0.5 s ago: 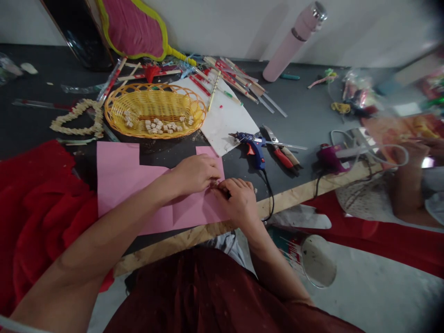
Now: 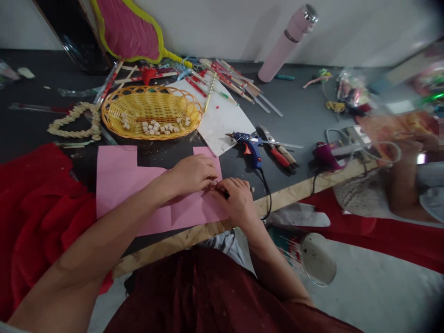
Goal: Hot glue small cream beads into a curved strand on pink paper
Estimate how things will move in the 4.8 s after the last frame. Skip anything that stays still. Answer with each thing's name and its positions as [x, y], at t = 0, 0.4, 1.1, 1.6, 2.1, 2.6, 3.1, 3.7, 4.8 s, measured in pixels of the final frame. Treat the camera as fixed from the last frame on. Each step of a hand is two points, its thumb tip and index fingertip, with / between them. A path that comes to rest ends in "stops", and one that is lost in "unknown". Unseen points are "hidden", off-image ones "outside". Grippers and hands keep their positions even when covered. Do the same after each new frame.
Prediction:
left hand: [213, 181]/[213, 182] [201, 168]/[214, 166] [179, 216]/[173, 187] [182, 214]/[174, 187] [183, 215]/[174, 186] [184, 214]/[177, 186] [162, 223]/[158, 195] [152, 231]/[157, 219] [124, 156]/[130, 167]
right hand: [213, 188]/[216, 190] [220, 189]/[218, 184] [202, 204]/[210, 176] [198, 202]/[206, 173] [196, 203]/[204, 173] [215, 199]/[218, 171] [230, 192]/[222, 178] [220, 179]/[218, 181] [263, 190]/[265, 201]

